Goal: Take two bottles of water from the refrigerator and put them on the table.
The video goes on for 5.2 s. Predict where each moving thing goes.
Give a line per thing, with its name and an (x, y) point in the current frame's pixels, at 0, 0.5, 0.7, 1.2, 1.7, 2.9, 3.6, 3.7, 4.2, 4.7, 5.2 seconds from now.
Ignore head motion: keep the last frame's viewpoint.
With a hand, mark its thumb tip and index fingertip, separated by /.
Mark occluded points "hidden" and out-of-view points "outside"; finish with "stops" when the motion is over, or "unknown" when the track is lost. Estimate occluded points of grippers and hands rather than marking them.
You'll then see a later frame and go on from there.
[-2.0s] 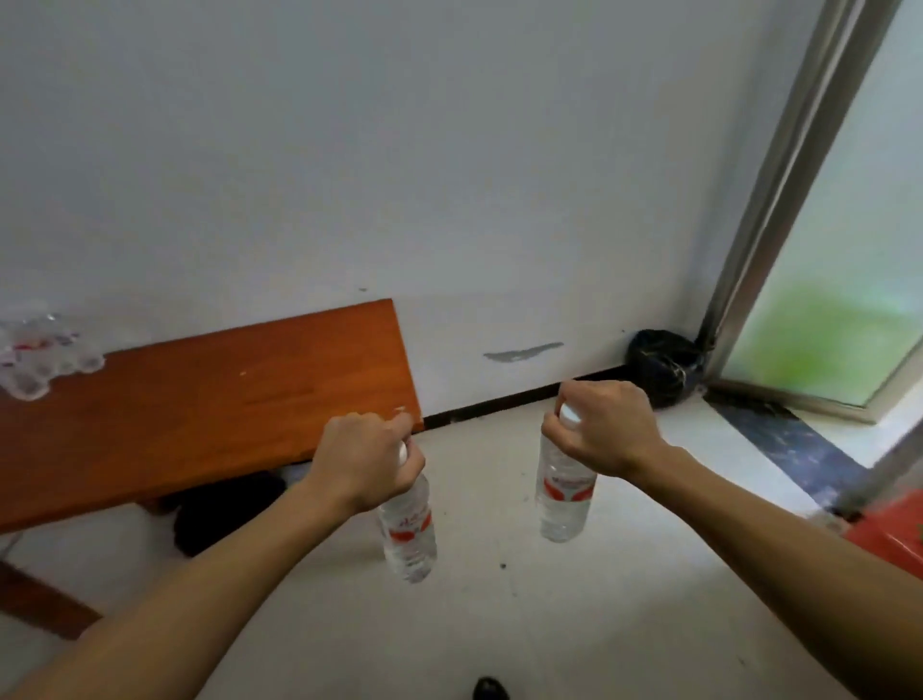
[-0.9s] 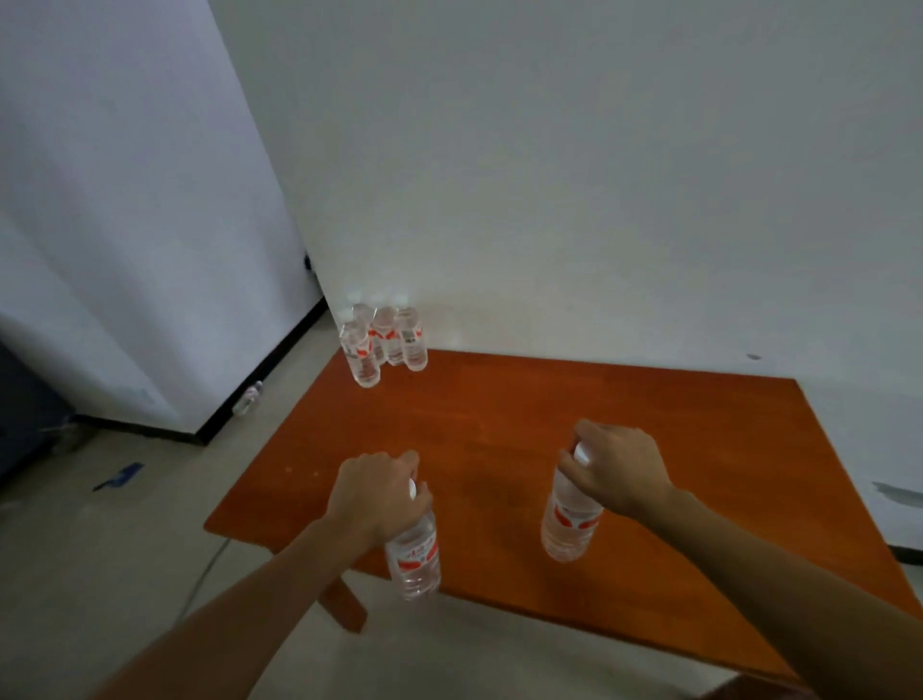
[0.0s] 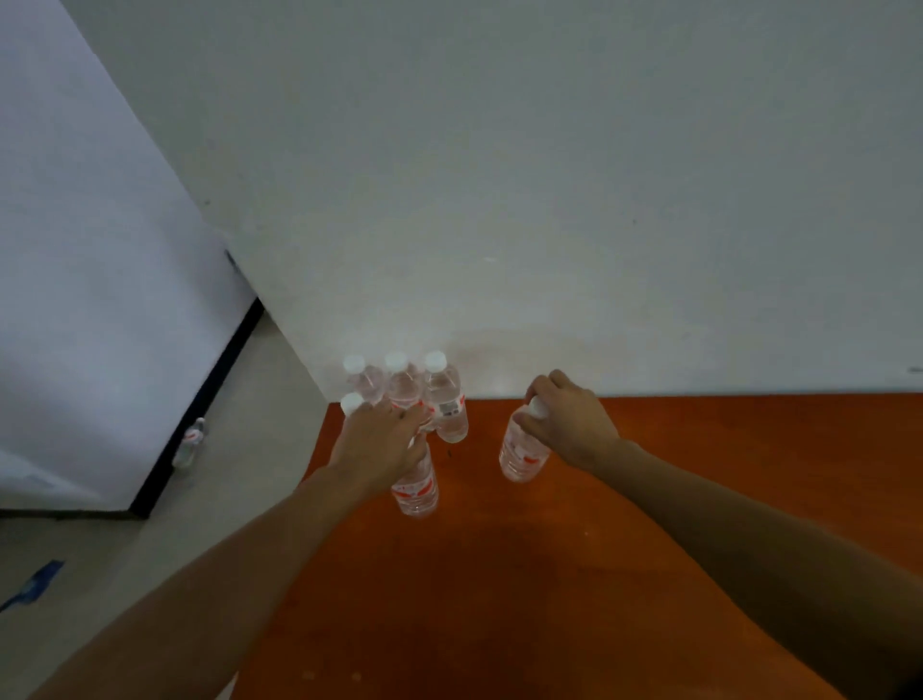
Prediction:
clear water bottle with red label: (414, 479) (419, 454) (416, 452) (405, 431) stops
clear water bottle with red label: (525, 446) (480, 411) (482, 409) (479, 395) stops
left hand: (426, 428)/(420, 414) (412, 404)/(407, 395) (405, 397)/(403, 393) (574, 459)/(569, 448) outside unknown
right hand: (514, 412)/(526, 395) (450, 372)/(471, 363) (453, 363)/(477, 355) (667, 500)/(689, 481) unknown

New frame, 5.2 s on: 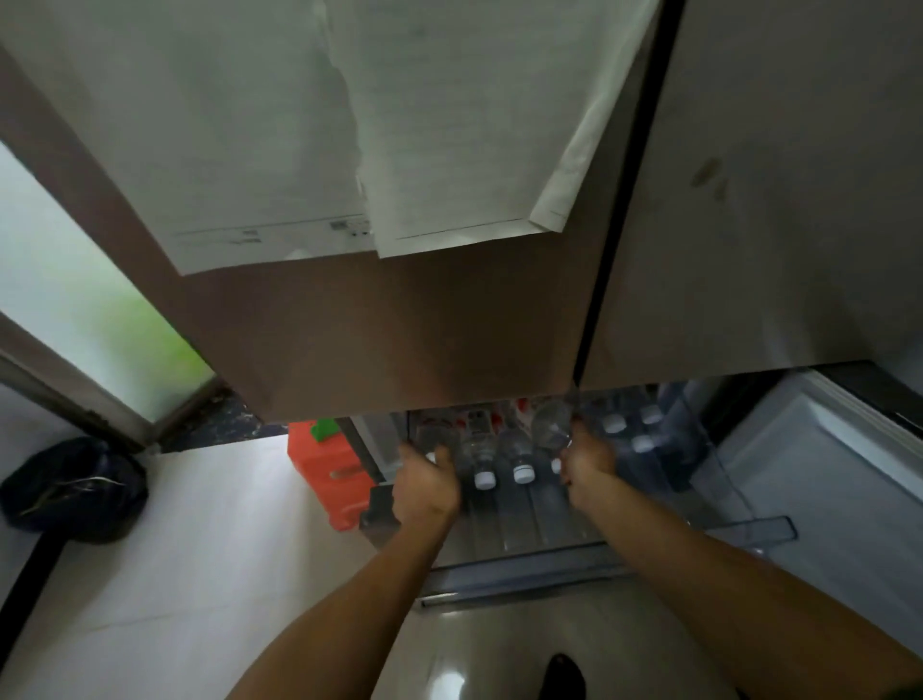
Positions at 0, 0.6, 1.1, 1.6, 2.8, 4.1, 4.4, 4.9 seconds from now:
clear water bottle with red label: (434, 440) (437, 530) outside hidden hidden hidden hidden hidden
clear water bottle with red label: (552, 427) (578, 499) outside hidden hidden hidden hidden hidden
left hand: (436, 446)/(415, 454) (420, 453)/(406, 459) outside unknown
right hand: (575, 409)/(559, 433) (661, 452)/(655, 479) (552, 684)/(569, 634) unknown

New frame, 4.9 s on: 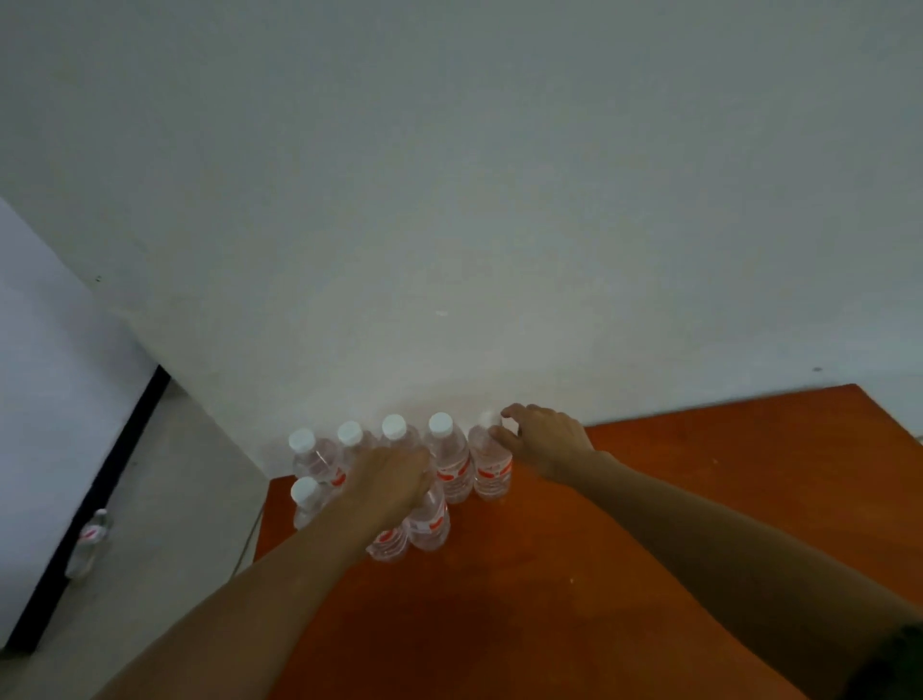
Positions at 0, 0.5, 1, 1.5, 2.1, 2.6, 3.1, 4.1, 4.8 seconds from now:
clear water bottle with red label: (425, 517) (410, 497) stops
left hand: (432, 462)/(422, 463) (600, 598)/(583, 569) outside unknown
right hand: (488, 425)/(502, 409) (737, 645)/(749, 607) unknown

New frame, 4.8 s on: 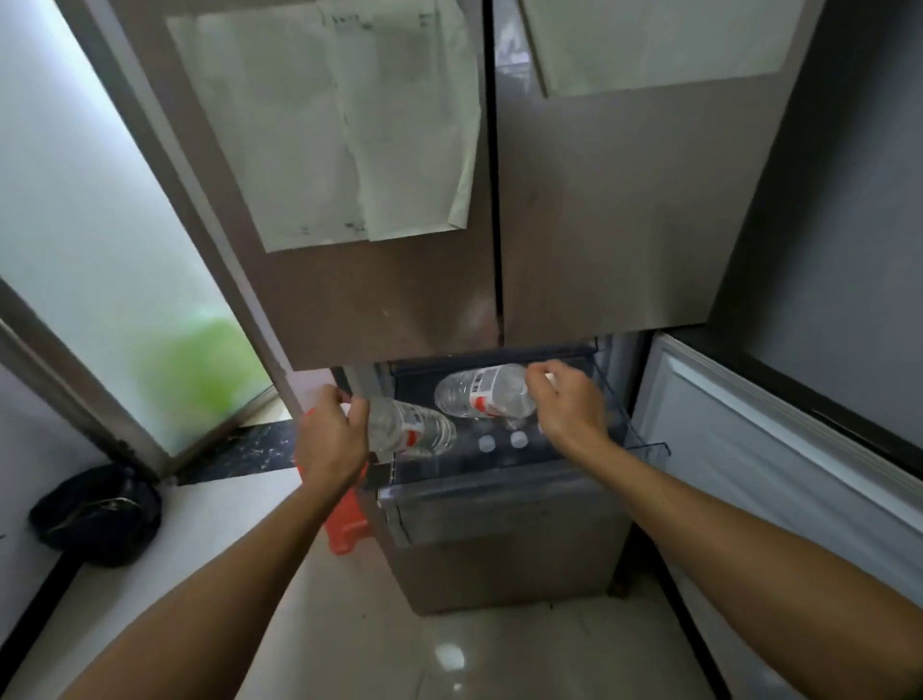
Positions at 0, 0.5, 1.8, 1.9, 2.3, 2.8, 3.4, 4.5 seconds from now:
clear water bottle with red label: (407, 429) outside hidden hidden hidden hidden hidden hidden
clear water bottle with red label: (487, 393) (177, 622) hidden hidden hidden hidden hidden hidden
left hand: (358, 393)/(351, 402) outside unknown
right hand: (534, 369)/(529, 375) (122, 528)/(177, 498) unknown

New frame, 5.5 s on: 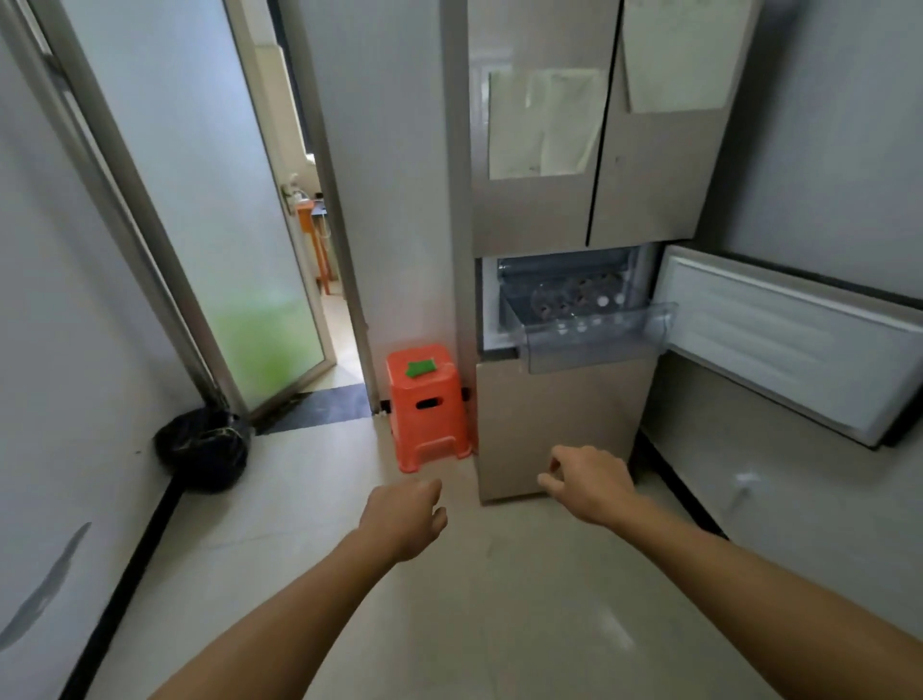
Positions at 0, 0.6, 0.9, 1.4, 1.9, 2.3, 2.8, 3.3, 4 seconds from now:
clear water bottle with red label: hidden (553, 315) (553, 315) (553, 315) (557, 319) (542, 308) (573, 291) (573, 270) (477, 537)
clear water bottle with red label: hidden (594, 290) (594, 290) (594, 290) (601, 298) (612, 288) (621, 266) (609, 247) (502, 437)
left hand: (447, 503)/(434, 500) (552, 361)/(544, 361) (577, 315)/(571, 318) (580, 298)/(579, 302) (558, 308)/(564, 315) (549, 299)/(547, 309) (558, 266)/(553, 275) (552, 225)/(541, 236) (411, 472)/(389, 506)
right hand: (538, 471)/(552, 472) (625, 355)/(636, 361) (643, 303)/(651, 308) (627, 279)/(632, 283) (603, 291)/(597, 295) (609, 286)/(609, 288) (637, 261)/(640, 267) (605, 218)/(601, 229) (447, 410)/(436, 402)

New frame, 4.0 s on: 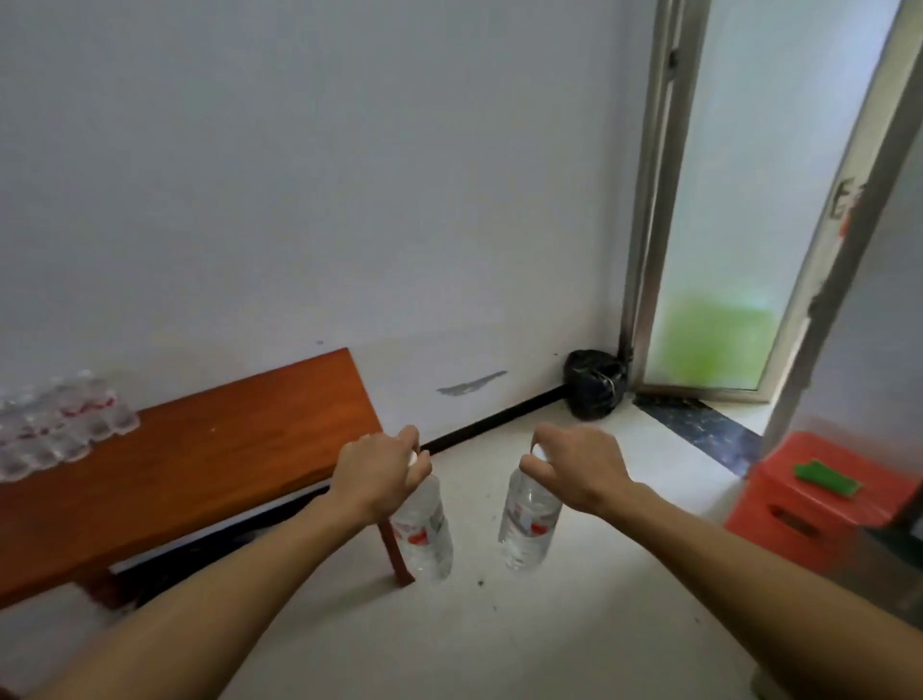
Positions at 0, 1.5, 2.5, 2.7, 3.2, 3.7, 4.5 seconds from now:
clear water bottle with red label: (421, 525) outside (47, 399) (40, 397) (32, 384) hidden hidden
clear water bottle with red label: (529, 515) (84, 420) (81, 370) (76, 373) (73, 360) hidden hidden
left hand: (430, 443)/(413, 448) (9, 430)/outside (67, 389)/(74, 381) (65, 384)/(72, 381) (78, 371)/(87, 369) (201, 408)/(203, 409) (487, 435)/(490, 432)
right hand: (519, 448)/(539, 441) (92, 402)/(110, 398) (101, 368)/(109, 365) (99, 371)/(107, 365) (123, 370)/(139, 360) (232, 405)/(253, 399) (516, 481)/(542, 487)

